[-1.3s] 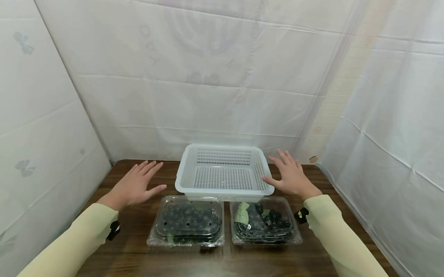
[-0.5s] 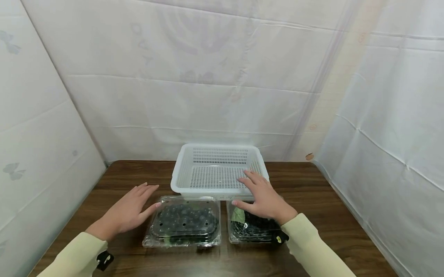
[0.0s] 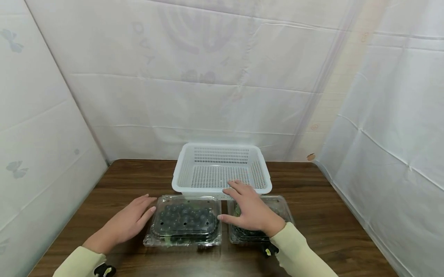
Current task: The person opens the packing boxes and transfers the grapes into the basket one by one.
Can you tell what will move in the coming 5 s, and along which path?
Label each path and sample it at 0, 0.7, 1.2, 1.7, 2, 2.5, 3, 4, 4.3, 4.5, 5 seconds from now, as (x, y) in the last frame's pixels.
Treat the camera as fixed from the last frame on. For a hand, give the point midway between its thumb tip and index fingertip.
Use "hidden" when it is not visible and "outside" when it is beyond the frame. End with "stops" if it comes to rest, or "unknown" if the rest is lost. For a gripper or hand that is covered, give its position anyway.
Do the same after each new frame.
left hand: (150, 205) (150, 211) (149, 214) (149, 216) stops
right hand: (215, 204) (194, 220) (185, 228) (182, 229) (180, 230) (162, 233) (155, 234) (153, 233) (152, 234) stops

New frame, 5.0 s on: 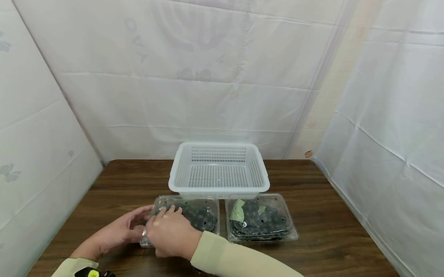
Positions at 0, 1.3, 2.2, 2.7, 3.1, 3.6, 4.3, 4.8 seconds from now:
right hand: (146, 234) (147, 241) (151, 235) (151, 234) (160, 233) (180, 232) (189, 232) (190, 231)

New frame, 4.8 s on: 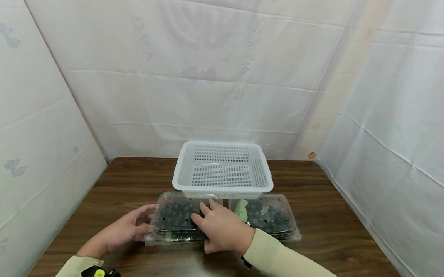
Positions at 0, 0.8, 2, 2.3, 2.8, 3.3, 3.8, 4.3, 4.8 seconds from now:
clear plastic clamshell box: (185, 219) (186, 219) (180, 221) (176, 220) (167, 218) (159, 217) (151, 212) (144, 210) (142, 210)
bunch of dark grapes: (185, 219) (185, 219) (181, 226) (178, 225) (166, 225) (156, 223) (144, 219) (136, 215) (133, 214)
left hand: (150, 216) (151, 216) (144, 218) (140, 218) (131, 211) (126, 204) (125, 192) (131, 183) (131, 183)
right hand: (194, 230) (195, 228) (190, 209) (189, 203) (182, 195) (176, 188) (174, 182) (175, 185) (171, 187)

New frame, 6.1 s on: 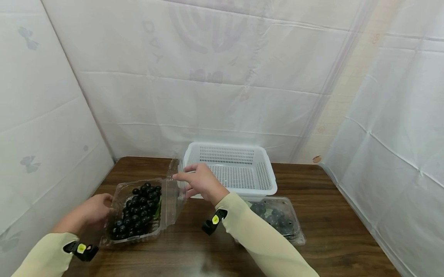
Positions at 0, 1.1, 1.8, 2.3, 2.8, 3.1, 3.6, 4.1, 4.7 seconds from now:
clear plastic clamshell box: (146, 208) (142, 222) (145, 229) (146, 231) (149, 230) stops
bunch of dark grapes: (138, 212) (129, 226) (128, 230) (127, 232) (129, 229) stops
left hand: (107, 206) (100, 212) (101, 217) (100, 217) (102, 218) (103, 215) stops
right hand: (171, 174) (178, 201) (189, 218) (194, 225) (197, 231) (197, 231) (199, 225) (173, 222) (152, 227)

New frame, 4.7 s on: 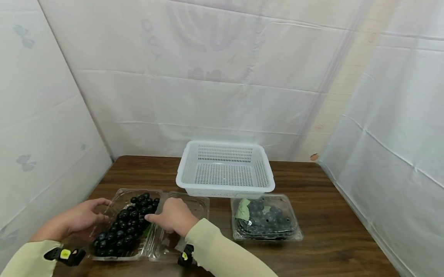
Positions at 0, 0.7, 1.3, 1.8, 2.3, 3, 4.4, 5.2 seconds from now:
clear plastic clamshell box: (148, 225) (151, 226) (161, 227) (169, 227) stops
bunch of dark grapes: (128, 225) (132, 226) (142, 226) (151, 226) (153, 226) (153, 227) (151, 225) (149, 224)
left hand: (103, 212) (106, 211) (117, 212) (127, 212) stops
right hand: (150, 224) (153, 226) (168, 211) (176, 211) (178, 211) (161, 216) (153, 212) (154, 213)

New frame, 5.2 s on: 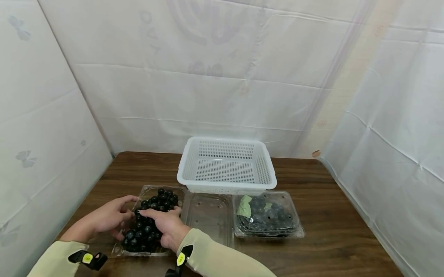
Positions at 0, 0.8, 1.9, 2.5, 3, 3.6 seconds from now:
bunch of dark grapes: (151, 221) (150, 220) (150, 220) (150, 216) (153, 209) (167, 191)
right hand: (155, 210) (156, 210) (152, 208) (153, 204) (158, 194) (171, 176)

